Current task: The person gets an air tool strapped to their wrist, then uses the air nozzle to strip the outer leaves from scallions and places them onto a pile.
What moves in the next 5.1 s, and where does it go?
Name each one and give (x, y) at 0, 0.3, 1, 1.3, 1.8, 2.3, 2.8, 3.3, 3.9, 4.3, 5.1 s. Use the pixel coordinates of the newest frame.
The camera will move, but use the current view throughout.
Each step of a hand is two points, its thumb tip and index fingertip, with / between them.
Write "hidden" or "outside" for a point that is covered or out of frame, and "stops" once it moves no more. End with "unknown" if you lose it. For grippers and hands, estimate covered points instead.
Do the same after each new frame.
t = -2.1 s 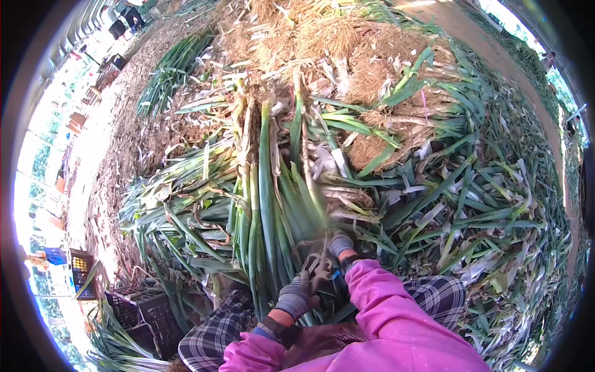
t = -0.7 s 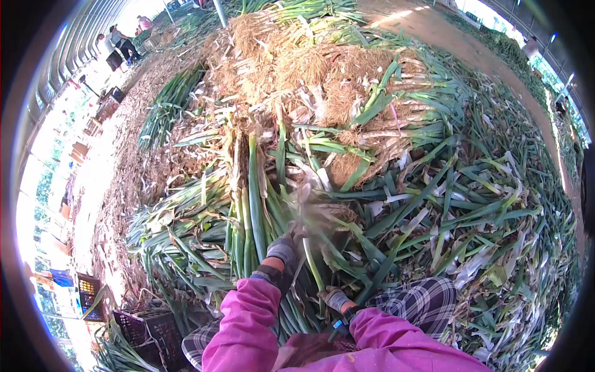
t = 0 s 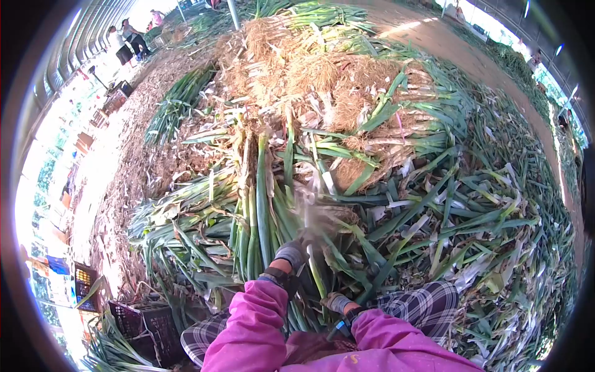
air gun with metal nozzle: (305, 236) (297, 244) (225, 243) (263, 261) (271, 294) (274, 296) (278, 293) (267, 231) (268, 243) (289, 304) (307, 290)
handful of white-stemmed scallions: (316, 274) (317, 273) (294, 221) (289, 234) (307, 247) (284, 242) (295, 251) (301, 257) (306, 259) (314, 259) (324, 260)
bunch of unpeeled scallions: (255, 223) (255, 223) (255, 223) (263, 219) (270, 230) stops
left hand: (305, 254)/(307, 242) (302, 258)/(301, 246) (239, 260)/(232, 250) (280, 277)/(269, 266) (274, 316)/(261, 305) (276, 317)/(265, 307) (278, 316)/(269, 302) (274, 244)/(273, 234) (274, 260)/(270, 250) (292, 332)/(283, 318) (304, 315)/(297, 300)
right hand: (319, 303)/(326, 299) (321, 303)/(323, 300) (287, 254)/(296, 252) (290, 271)/(299, 259) (302, 282)/(299, 276) (286, 282)/(297, 276) (299, 287)/(301, 280) (306, 292)/(309, 286) (312, 291)/(311, 287) (321, 300)/(314, 300) (330, 290)/(327, 294)

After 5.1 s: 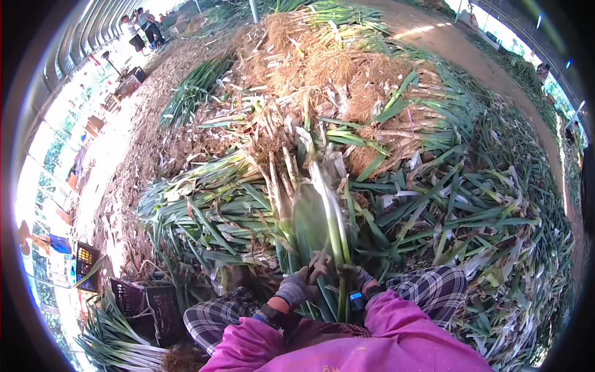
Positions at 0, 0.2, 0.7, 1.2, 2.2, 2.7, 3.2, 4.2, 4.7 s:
air gun with metal nozzle: (319, 263) (304, 251) (289, 246) (285, 262) (285, 216) (282, 198) (304, 266) (266, 219) (263, 172)
handful of white-stemmed scallions: (337, 234) (356, 233) (320, 210) (304, 216) (318, 227) (320, 231) (345, 243) (297, 226) (292, 218)
left hand: (315, 288)/(308, 273) (309, 277)/(299, 262) (294, 268)/(282, 254) (287, 285)/(275, 269) (290, 234)/(279, 225) (288, 215)/(286, 206) (298, 296)/(295, 280) (266, 235)/(262, 224) (266, 187)/(271, 179)
right hand: (342, 264)/(338, 268) (356, 263)/(346, 260) (311, 232)/(317, 230) (297, 239)/(305, 235) (313, 255)/(322, 248) (318, 259)/(329, 250) (347, 260)/(350, 260) (290, 246)/(292, 248) (284, 239)/(287, 243)

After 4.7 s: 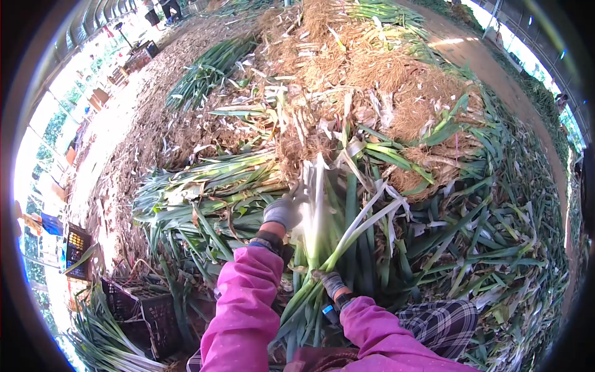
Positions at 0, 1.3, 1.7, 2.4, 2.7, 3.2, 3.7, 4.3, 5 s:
handful of white-stemmed scallions: (322, 246) (372, 321) (395, 365) outside (405, 351) hidden hidden outside hidden
stripped scallion leaves: hidden hidden (434, 301) (535, 226) hidden hidden hidden hidden hidden
left hand: (300, 212)/(307, 202) (366, 324)/(352, 288) (369, 362)/(371, 337) outside/(396, 356) (376, 355)/(377, 338) unknown
right hand: (312, 271)/(313, 274) (335, 359)/(350, 332) (396, 347)/(427, 318) (560, 214)/(560, 205) unknown

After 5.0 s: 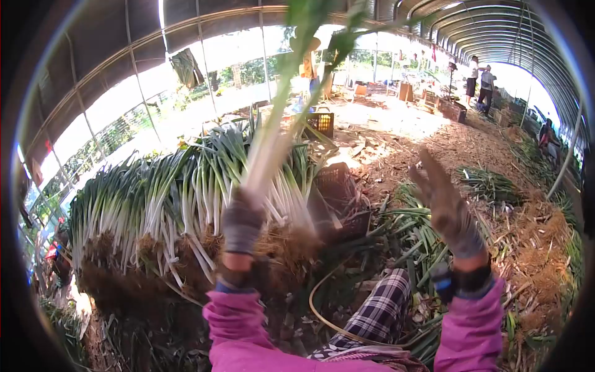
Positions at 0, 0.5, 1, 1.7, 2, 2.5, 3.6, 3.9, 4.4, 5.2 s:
air gun with metal nozzle: hidden hidden (444, 312) (449, 311) (488, 283) (465, 309) hidden hidden (452, 290) (467, 299)
handful of white-stemmed scallions: (265, 163) (291, 190) hidden hidden hidden hidden hidden hidden hidden hidden
bunch of unpeeled scallions: (526, 330) (526, 330) (483, 319) (475, 311) stops
thin green scallion: hidden hidden hidden hidden hidden (478, 320) (553, 195) (385, 20) hidden hidden
left hand: (259, 205)/(245, 193) (336, 219)/(328, 209) (437, 339)/(443, 321) (444, 324)/(442, 307) (479, 300)/(481, 288) (456, 324)/(458, 311) (447, 308)/(453, 299) (445, 301)/(451, 289) (441, 302)/(445, 294) (458, 316)/(458, 300)
right hand: (452, 220)/(433, 157) (494, 333)/(491, 329) (459, 358)/(457, 359) (457, 333)/(459, 334) (459, 329)/(461, 329) (461, 334)/(466, 332) (544, 222)/(552, 214) (462, 218)/(464, 178) (485, 316)/(491, 310) (461, 323)/(463, 324)

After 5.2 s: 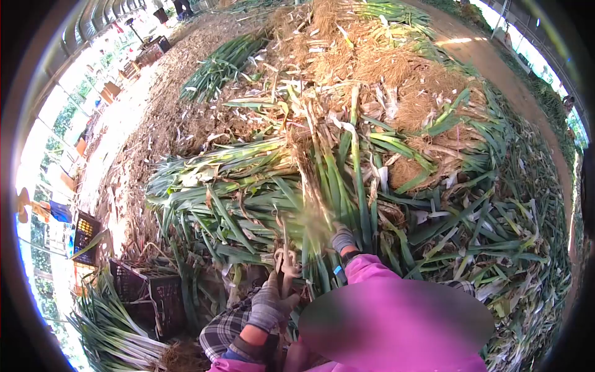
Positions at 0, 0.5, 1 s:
air gun with metal nozzle: (284, 260) (335, 277) (351, 284)
single unpeeled scallion: (327, 195) (348, 213) (351, 236)
left hand: (298, 297)/(277, 273) (336, 315)/(320, 287) (348, 311)/(337, 294)
right hand: (330, 232)/(333, 225) (340, 251)/(349, 245) (341, 283)/(347, 279)

